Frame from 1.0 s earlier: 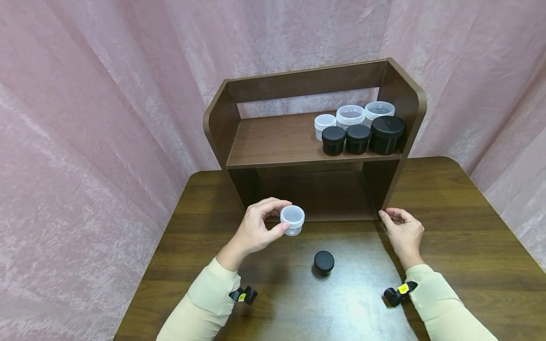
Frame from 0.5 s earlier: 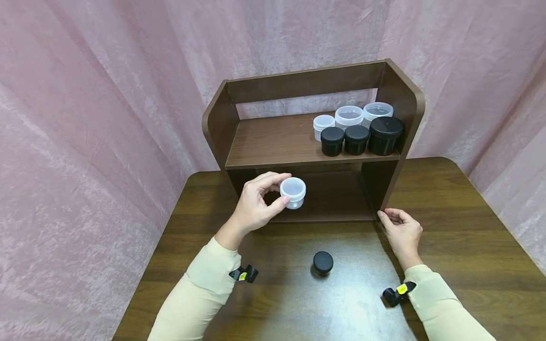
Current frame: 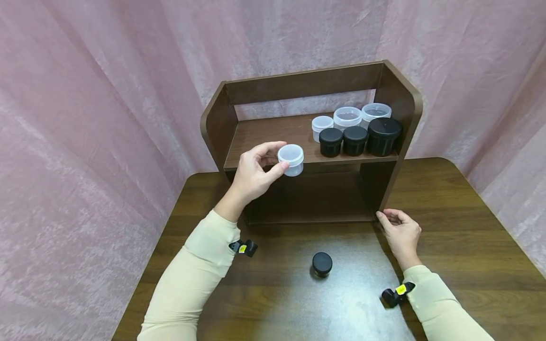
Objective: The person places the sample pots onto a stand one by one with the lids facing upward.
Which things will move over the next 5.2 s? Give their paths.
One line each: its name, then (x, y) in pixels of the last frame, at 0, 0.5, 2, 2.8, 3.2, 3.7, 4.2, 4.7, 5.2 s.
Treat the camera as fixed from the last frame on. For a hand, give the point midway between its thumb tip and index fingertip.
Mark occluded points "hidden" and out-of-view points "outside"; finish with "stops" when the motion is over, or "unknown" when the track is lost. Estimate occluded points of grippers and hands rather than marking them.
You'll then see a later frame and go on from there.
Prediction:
small translucent white pot: (291, 159) (296, 135) (301, 130) stops
left hand: (285, 154) (290, 131) (296, 124) (283, 124) (276, 148) (285, 187) (310, 235) (321, 256) (322, 264)

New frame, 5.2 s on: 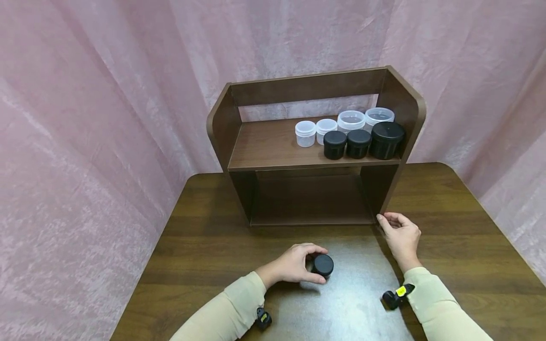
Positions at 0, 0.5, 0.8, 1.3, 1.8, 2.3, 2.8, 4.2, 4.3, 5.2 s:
small black pot: (323, 266) (323, 267) (323, 267) (322, 266) (319, 258) (313, 240) (307, 208) (312, 145) stops
left hand: (324, 265) (322, 264) (321, 265) (321, 264) (317, 257) (309, 240) (304, 207) (305, 143) (305, 143) (299, 144)

